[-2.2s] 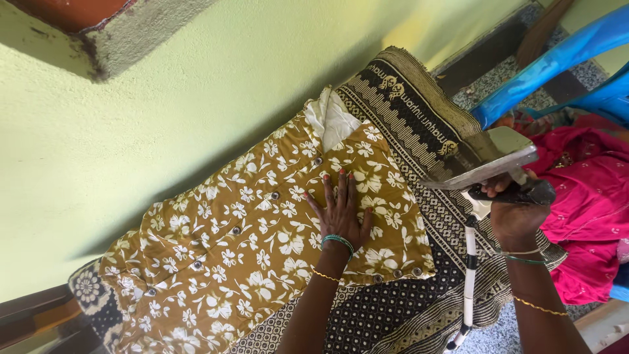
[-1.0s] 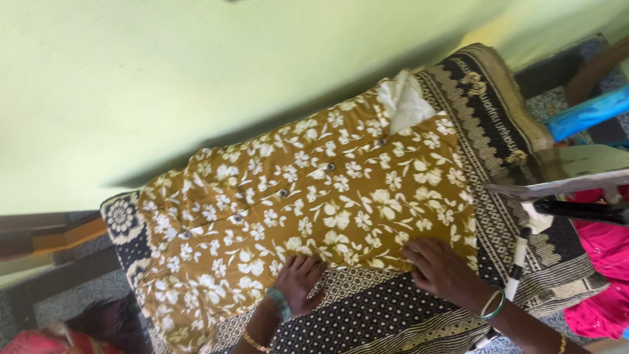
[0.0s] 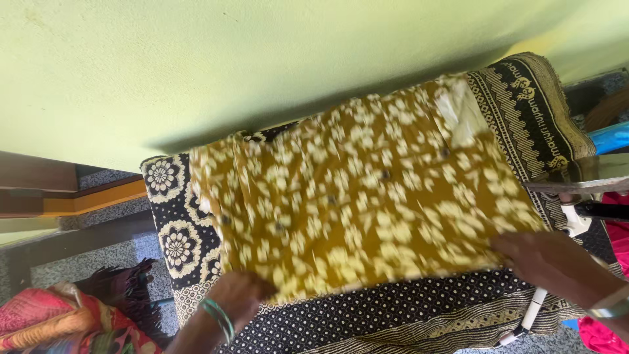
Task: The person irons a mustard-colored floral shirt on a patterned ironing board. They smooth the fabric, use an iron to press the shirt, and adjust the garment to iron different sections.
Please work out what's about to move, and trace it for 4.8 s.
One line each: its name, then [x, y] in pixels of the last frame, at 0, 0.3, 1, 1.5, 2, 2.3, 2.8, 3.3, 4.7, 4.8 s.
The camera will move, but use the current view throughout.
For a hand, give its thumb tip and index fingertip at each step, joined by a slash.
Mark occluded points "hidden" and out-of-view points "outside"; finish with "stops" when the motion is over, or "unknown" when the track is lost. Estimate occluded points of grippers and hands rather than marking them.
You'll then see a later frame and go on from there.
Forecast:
mustard floral shirt: [359, 197] [376, 260] [375, 252] [385, 244] [398, 241] [383, 238] [391, 248] [393, 238] [377, 248] [370, 248]
left hand: [261, 295]/[274, 295] outside/[282, 353] [308, 218]/[313, 207] [428, 122]/[416, 106] [452, 115]/[445, 95] [372, 129]/[365, 119] [216, 217]/[207, 215] [202, 236]/[196, 239] [218, 185]/[212, 182] [241, 187]/[235, 180]
right hand: [512, 261]/[496, 250] [522, 342]/[515, 335] [459, 240]/[484, 217] [503, 233]/[527, 232] [520, 244]/[549, 236] [451, 214]/[452, 199] [314, 200]/[313, 193] [255, 316]/[253, 292] [310, 192]/[305, 180] [338, 180]/[326, 170]

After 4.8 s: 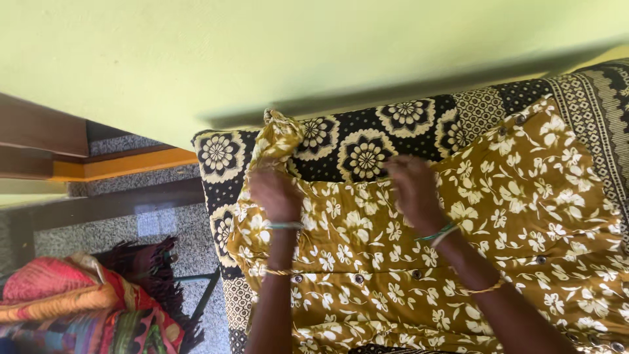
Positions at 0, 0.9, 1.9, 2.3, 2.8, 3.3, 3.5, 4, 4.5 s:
mustard floral shirt: [413, 251] [383, 244] [383, 244] [383, 244] [383, 244] [383, 244] [383, 244] [394, 244] [422, 240]
clothes iron: outside outside outside [597, 209] [507, 209] [509, 191] [511, 174] [521, 181] [545, 219]
left hand: [285, 172]/[279, 163] [488, 184]/[480, 148] [532, 266]/[531, 256] [477, 203]/[476, 170] [459, 195]/[449, 162] [461, 178]/[455, 147] [470, 147]/[457, 136] [478, 141]/[476, 132] [493, 161]/[493, 134]
right hand: [397, 176]/[387, 165] [515, 213]/[538, 186] outside outside [538, 198]/[529, 194] [530, 169]/[532, 172] [534, 151]/[540, 161] [545, 159]/[551, 166] [564, 195]/[565, 192]

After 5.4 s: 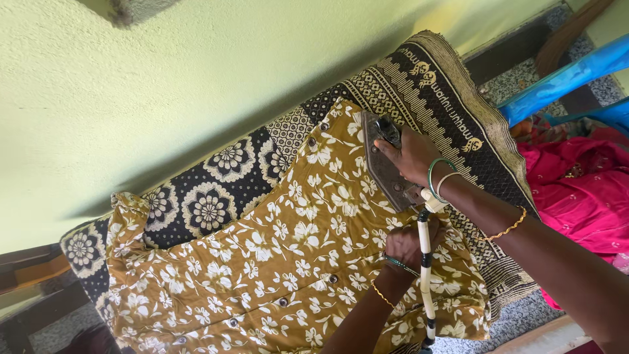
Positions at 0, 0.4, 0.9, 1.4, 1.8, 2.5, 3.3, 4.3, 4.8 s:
mustard floral shirt: [290, 256] [292, 257] [289, 269] [297, 273] [297, 273] [297, 273] [301, 269] stops
clothes iron: [390, 160] [391, 161] [393, 184] [402, 215] [367, 180] [369, 179] [365, 181] [302, 204] [342, 208]
left hand: [439, 232]/[433, 225] [441, 238]/[443, 231] [445, 274]/[441, 244] [319, 230]/[290, 204] [307, 232]/[272, 206] [308, 143]/[303, 141] [298, 153]/[294, 156] [215, 258]/[197, 250] [240, 271]/[216, 246]
right hand: [376, 144]/[399, 149] [376, 145]/[394, 144] [379, 168]/[393, 147] [381, 216]/[391, 192] [346, 185]/[357, 159] [352, 178]/[376, 157] [348, 200]/[361, 175] [292, 240]/[304, 207] [333, 248]/[358, 228]

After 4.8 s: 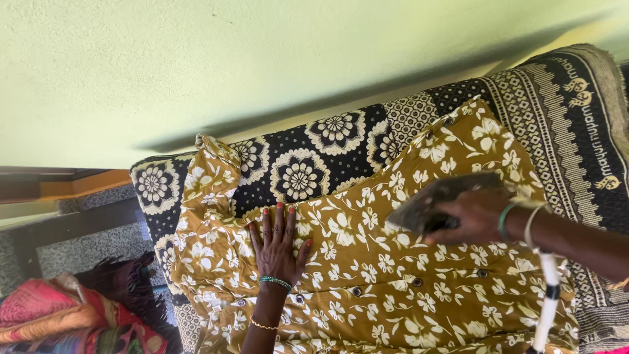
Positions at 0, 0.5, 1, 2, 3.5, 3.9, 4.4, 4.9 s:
mustard floral shirt: [369, 261] [369, 261] [369, 261] [369, 261] [367, 252] [365, 250] [362, 247] [366, 244]
clothes iron: [442, 205] [422, 227] [387, 238] [345, 235] [277, 244] [286, 255] [265, 248] [229, 247]
left hand: [309, 239]/[291, 208] [301, 237]/[280, 206] [288, 234]/[268, 204] [265, 230]/[247, 201] [194, 248]/[189, 255] [202, 250]/[192, 252] [199, 266]/[186, 261] [196, 270]/[182, 264]
right hand: [430, 243]/[448, 229] [409, 275]/[427, 256] [375, 290]/[396, 268] [328, 280]/[350, 252] [255, 284]/[286, 258] [270, 304]/[295, 266] [246, 289]/[276, 256] [199, 276]/[237, 250]

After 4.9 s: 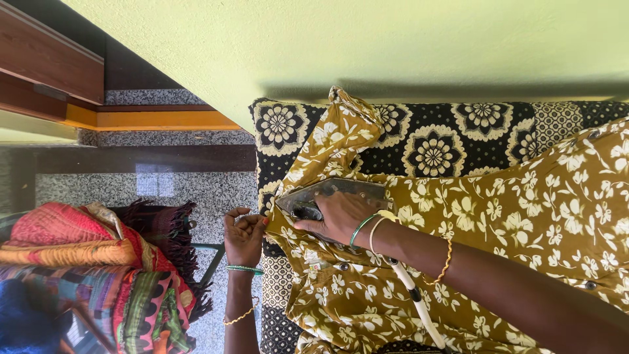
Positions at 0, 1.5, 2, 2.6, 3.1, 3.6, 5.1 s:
mustard floral shirt: [457, 236] [446, 244] [446, 240] [438, 240] [444, 246] [437, 247] [437, 247]
clothes iron: [329, 204] [408, 205] [406, 192] [432, 199] [439, 203] [483, 213] [565, 205]
left hand: [264, 220]/[248, 211] [324, 195]/[310, 165] [305, 136]/[299, 135] [301, 135]/[295, 134] [296, 136]/[292, 135] [379, 179]/[369, 151] [507, 217]/[496, 178]
right hand: [299, 226]/[328, 210] [383, 211]/[400, 199] [378, 197]/[396, 182] [408, 197]/[424, 185] [414, 202]/[428, 186] [461, 209]/[479, 193] [561, 193]/[565, 192]

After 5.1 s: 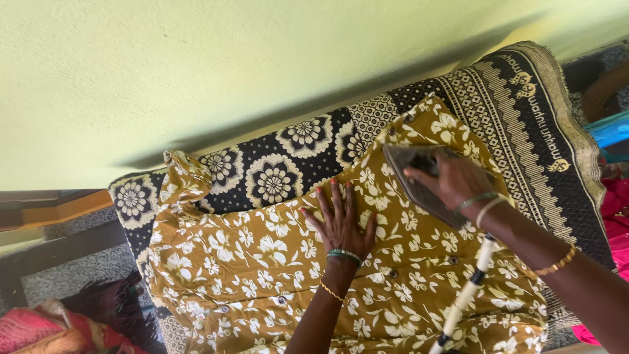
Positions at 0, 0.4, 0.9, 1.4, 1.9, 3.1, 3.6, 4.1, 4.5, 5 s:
clothes iron: [428, 180] [438, 188] [444, 167] [444, 162] [436, 173] [426, 188] [423, 169] [386, 206] [438, 180] [458, 175]
left hand: [373, 212]/[347, 180] [370, 146]/[365, 137] [382, 132]/[376, 132] [373, 127]/[374, 128] [377, 177]/[369, 150] [320, 220]/[290, 193] [293, 226]/[260, 202] [291, 226]/[258, 200] [293, 223]/[259, 199] [412, 199]/[401, 165]
right hand: [410, 174]/[433, 164] [415, 178]/[441, 168] [426, 157]/[439, 151] [425, 150]/[442, 146] [416, 164]/[438, 163] [408, 219]/[413, 195] [403, 185]/[414, 166] [362, 215]/[383, 200] [421, 169]/[437, 163] [447, 156]/[462, 157]

